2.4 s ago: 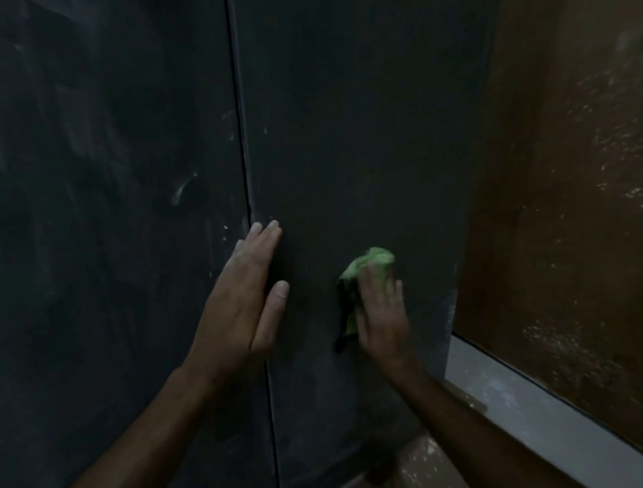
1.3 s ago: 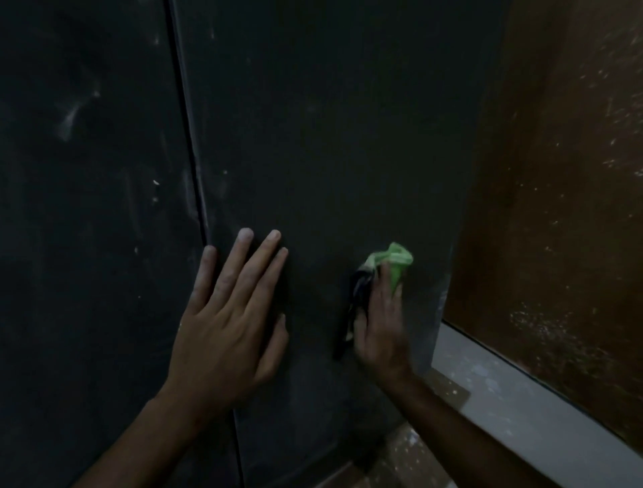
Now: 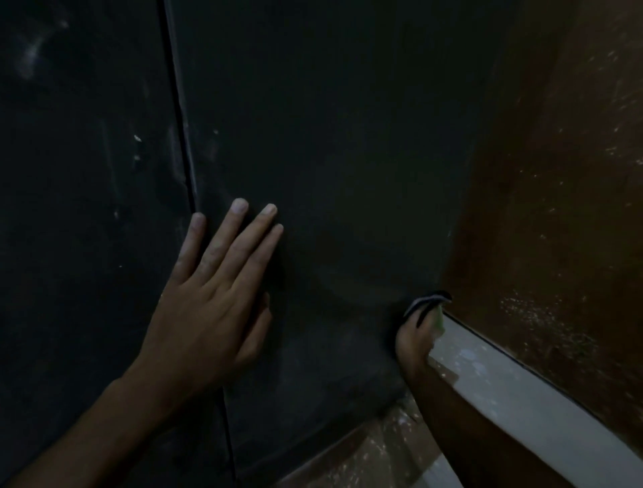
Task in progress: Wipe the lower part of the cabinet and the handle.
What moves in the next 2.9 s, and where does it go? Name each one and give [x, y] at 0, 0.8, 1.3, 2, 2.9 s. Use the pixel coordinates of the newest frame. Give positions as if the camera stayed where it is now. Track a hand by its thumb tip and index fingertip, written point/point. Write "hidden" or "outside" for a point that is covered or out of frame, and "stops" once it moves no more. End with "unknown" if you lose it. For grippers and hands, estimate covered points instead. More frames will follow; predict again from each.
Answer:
green and dark gray rag: [427, 313] [417, 325] [394, 290] [304, 327] [322, 340]
left hand: [265, 292]/[269, 219] [262, 291]/[268, 220] [262, 290]/[269, 220] [212, 271]/[232, 212] [256, 312]/[270, 247]
right hand: [414, 312]/[428, 306] [401, 328]/[426, 328] [372, 292]/[400, 285] [279, 368]/[273, 326] [318, 374]/[300, 345]

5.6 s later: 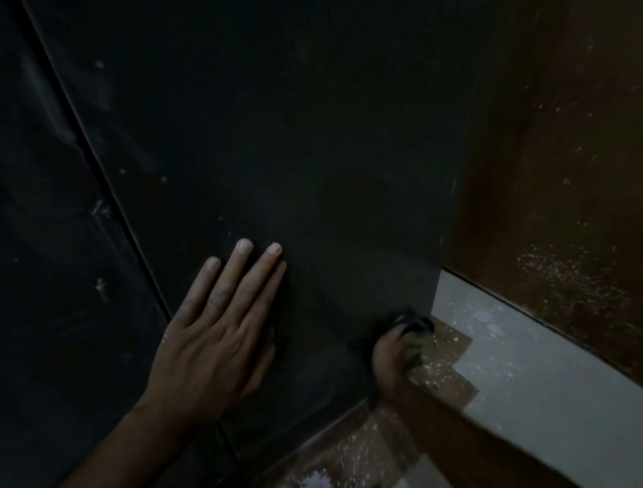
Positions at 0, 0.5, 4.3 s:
green and dark gray rag: [408, 335] [402, 318] [402, 361]
left hand: [265, 322]/[271, 251] [253, 352]/[266, 278] [226, 362]/[178, 305]
right hand: [396, 313]/[424, 303] [364, 324]/[388, 318] [406, 332]/[397, 334]

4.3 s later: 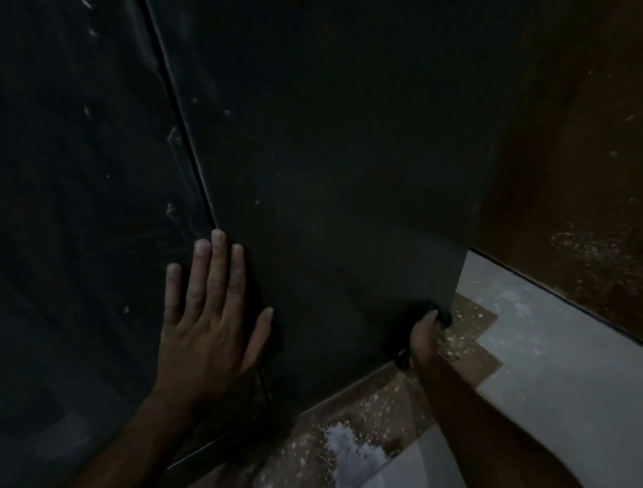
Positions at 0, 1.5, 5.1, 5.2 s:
green and dark gray rag: [426, 328] outside hidden [215, 373]
left hand: [266, 302]/[227, 243] outside [95, 324]/[78, 240] [82, 324]/[72, 239]
right hand: [431, 299]/[422, 303] [86, 84]/outside unknown

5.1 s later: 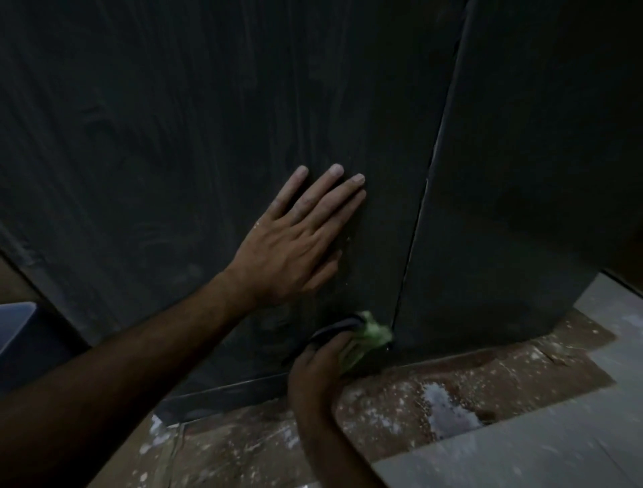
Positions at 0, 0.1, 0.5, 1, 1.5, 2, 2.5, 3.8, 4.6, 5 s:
green and dark gray rag: hidden [369, 306] [326, 273] [274, 351] [283, 378] [248, 338] [267, 388] [205, 412] [177, 406] [146, 368]
left hand: [338, 243]/[352, 182] [337, 240]/[349, 181] [305, 214]/[309, 162] [178, 293]/[145, 244] [195, 303]/[154, 251] [140, 311]/[101, 276] [97, 335]/[55, 302] [45, 330]/[67, 303] [36, 323]/[66, 305] [33, 312]/[67, 304]

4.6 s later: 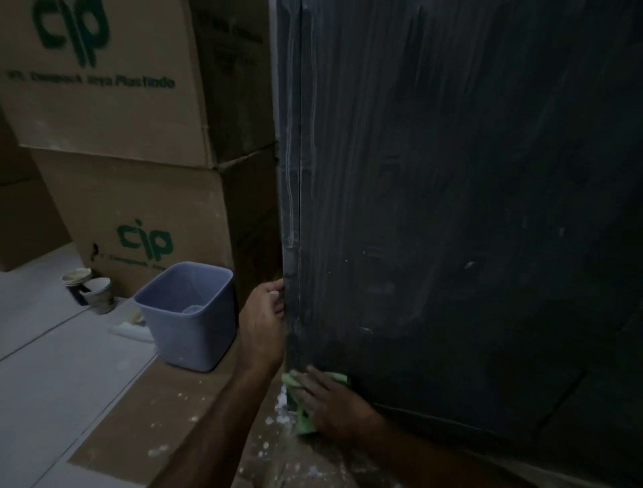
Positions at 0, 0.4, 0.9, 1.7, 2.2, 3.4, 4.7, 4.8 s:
green and dark gray rag: [310, 397] [311, 353] [312, 352] [375, 246] [427, 241] [454, 273] outside [457, 132]
left hand: [273, 290]/[290, 284] [273, 282]/[289, 283] [271, 281]/[284, 283] [288, 291]/[290, 281] [297, 285]/[277, 277] [306, 233]/[276, 218] [291, 204]/[289, 209] [286, 205]/[287, 211]
right hand: [308, 413]/[296, 393] [319, 362]/[302, 336] [319, 366]/[300, 339] [396, 255]/[378, 220] [451, 255]/[435, 218] [471, 268]/[443, 241] [577, 34]/outside [479, 145]/[461, 93]

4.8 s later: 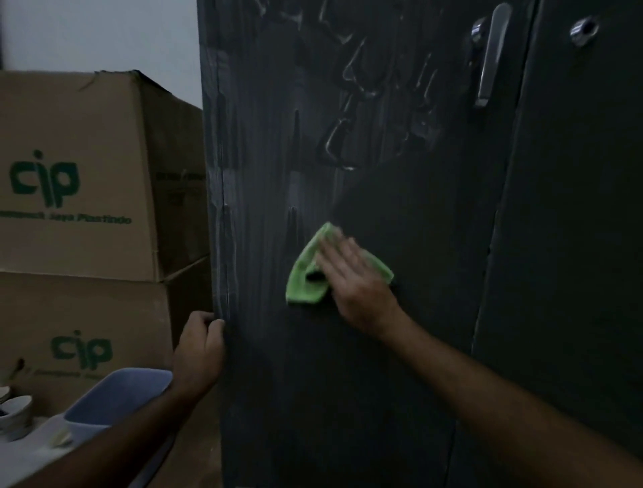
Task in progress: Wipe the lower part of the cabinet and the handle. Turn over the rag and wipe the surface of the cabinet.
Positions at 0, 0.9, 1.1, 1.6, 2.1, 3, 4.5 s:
green and dark gray rag: [328, 268] [225, 278] [250, 362] [280, 338] [308, 374] [295, 358] [326, 408]
left hand: [218, 318]/[220, 321] [179, 312]/[205, 316] [190, 316]/[215, 324] [279, 356]/[285, 344] [286, 373]/[296, 365] [281, 347]/[293, 327] [293, 341]/[296, 353]
right hand: [342, 274]/[325, 246] [232, 284]/[217, 261] [258, 367]/[229, 355] [300, 344]/[289, 330] [322, 320]/[320, 320] [312, 351]/[312, 354] [338, 335]/[337, 342]

